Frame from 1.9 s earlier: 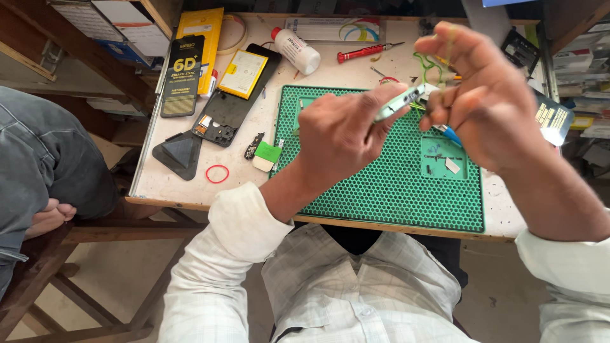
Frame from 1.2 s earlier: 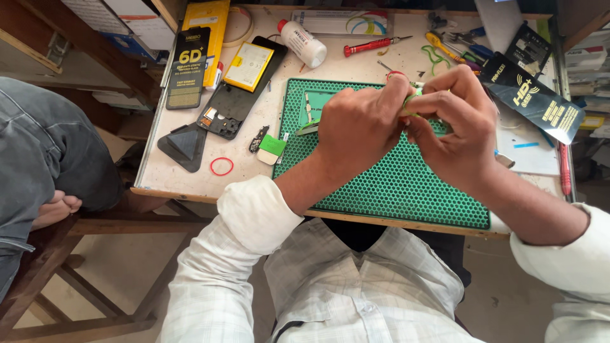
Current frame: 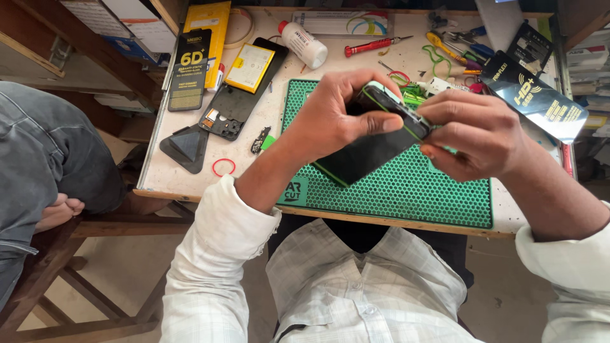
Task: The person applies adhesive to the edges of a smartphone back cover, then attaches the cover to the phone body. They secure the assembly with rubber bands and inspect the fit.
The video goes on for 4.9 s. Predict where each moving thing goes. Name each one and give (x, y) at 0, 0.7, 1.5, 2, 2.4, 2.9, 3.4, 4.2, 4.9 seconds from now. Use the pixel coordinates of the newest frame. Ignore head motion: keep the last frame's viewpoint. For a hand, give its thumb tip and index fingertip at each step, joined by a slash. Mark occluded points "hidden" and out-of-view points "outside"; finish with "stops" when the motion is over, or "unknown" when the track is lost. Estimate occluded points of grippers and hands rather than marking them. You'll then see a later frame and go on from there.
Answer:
mint green smartphone: (370, 138) (340, 109) (393, 124) (325, 128) (318, 130) (316, 130) (410, 102) (410, 114) (410, 117)
green rubber band: (391, 111) (448, 75) (424, 88) (419, 106) (412, 106) (411, 109) (408, 86) (414, 94) (417, 92)
left hand: (401, 128)/(396, 103) (355, 67)/(348, 55) (422, 123)/(403, 65) (416, 110)/(419, 53) (403, 110)/(410, 89) (408, 101)/(415, 84) (434, 87)/(409, 66) (438, 101)/(435, 69) (434, 93)/(425, 71)
right hand: (416, 141)/(431, 137) (591, 80)/(550, 85) (418, 124)/(416, 61) (413, 127)/(421, 116) (413, 115)/(423, 120) (407, 121)/(432, 120) (439, 84)/(452, 58) (439, 90)/(454, 75) (474, 76)/(452, 63)

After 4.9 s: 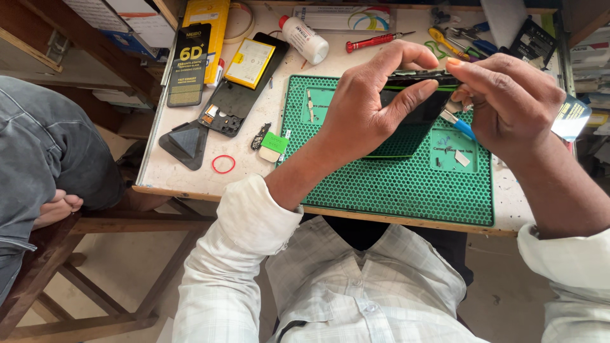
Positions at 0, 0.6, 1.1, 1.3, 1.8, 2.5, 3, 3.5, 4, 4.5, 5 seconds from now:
mint green smartphone: (412, 114) (409, 112) (408, 109) (408, 109) (408, 109) (407, 109) (408, 109) (408, 108) (407, 108) (408, 105) (357, 77)
green rubber band: (419, 89) (426, 82) (424, 75) (424, 76) (424, 77) (423, 78) (422, 76) (421, 74) (421, 74) (421, 72) (356, 22)
left hand: (436, 90)/(427, 67) (402, 67)/(406, 66) (389, 72)/(398, 59) (385, 75)/(394, 67) (383, 78)/(391, 71) (381, 80)/(390, 69) (379, 83)/(392, 61) (378, 85)/(393, 62) (393, 92)/(395, 92) (410, 114)/(404, 83) (362, 64)/(347, 48)
right hand: (477, 73)/(455, 59) (485, 63)/(459, 56) (468, 62)/(459, 55) (466, 63)/(461, 54) (466, 61)/(459, 52) (462, 63)/(459, 53) (466, 64)/(459, 57) (466, 63)/(459, 56) (467, 63)/(459, 56) (462, 70)/(465, 57) (416, 106)/(416, 86)

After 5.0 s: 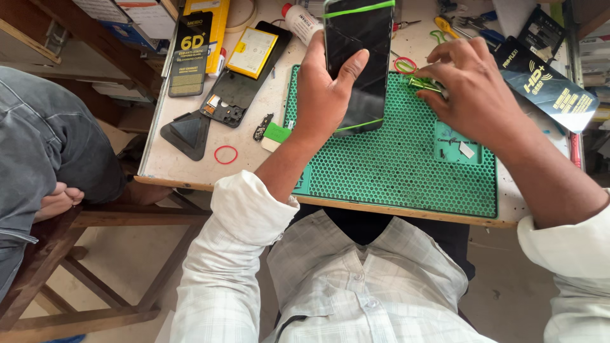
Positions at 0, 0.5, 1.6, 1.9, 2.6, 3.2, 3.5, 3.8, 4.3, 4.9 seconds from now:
mint green smartphone: (360, 67) (370, 82) (390, 76) (416, 87) (429, 97) (410, 94) (409, 94) (408, 94) (403, 88) (374, 60)
green rubber band: (359, 10) (383, 23) (406, 36) (442, 64) (461, 80) (437, 65) (437, 68) (437, 66) (427, 60) (375, 12)
green rubber band: (419, 82) (418, 79) (396, 105) (505, 48) (438, 110) (416, 92) (415, 94) (413, 93) (408, 93) (460, 42)
left hand: (366, 54)/(350, 37) (384, 67)/(360, 15) (395, 90)/(399, 79) (420, 118)/(420, 28) (432, 116)/(409, 82) (411, 100)/(394, 65) (404, 96)/(391, 74) (399, 87)/(378, 78) (407, 100)/(407, 79) (378, 54)/(374, 49)
right hand: (419, 97)/(420, 77) (427, 86)/(434, 82) (431, 122)/(403, 123) (487, 49)/(488, 55) (451, 131)/(471, 56) (443, 106)/(445, 98) (439, 109)/(443, 101) (439, 108)/(444, 100) (439, 108)/(446, 96) outside/(572, 23)

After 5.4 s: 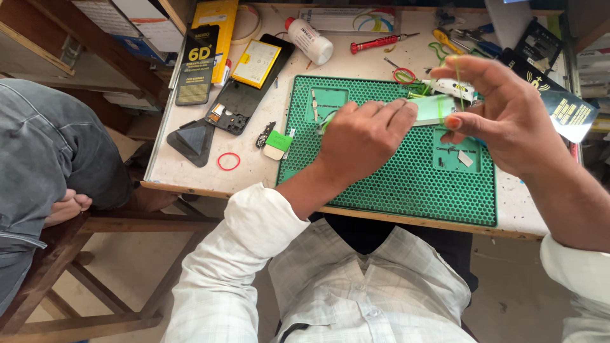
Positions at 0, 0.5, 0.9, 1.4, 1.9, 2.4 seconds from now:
mint green smartphone: (417, 112) (415, 110) (415, 107) (382, 72) (391, 110) (393, 104)
green rubber band: (440, 110) (438, 105) (436, 102) (393, 43) (394, 55) (391, 50)
green rubber band: (458, 84) (429, 81) (407, 79) (380, 76) (394, 88) (393, 85)
left hand: (401, 120)/(408, 103) (406, 123)/(394, 121) (397, 113)/(396, 107) (391, 73)/(371, 65) (390, 85)/(396, 72) (381, 98)/(387, 77)
right hand: (449, 119)/(448, 61) (417, 135)/(414, 128) (405, 141)/(407, 131) (425, 113)/(432, 87) (415, 137)/(427, 79) (418, 121)/(430, 80)

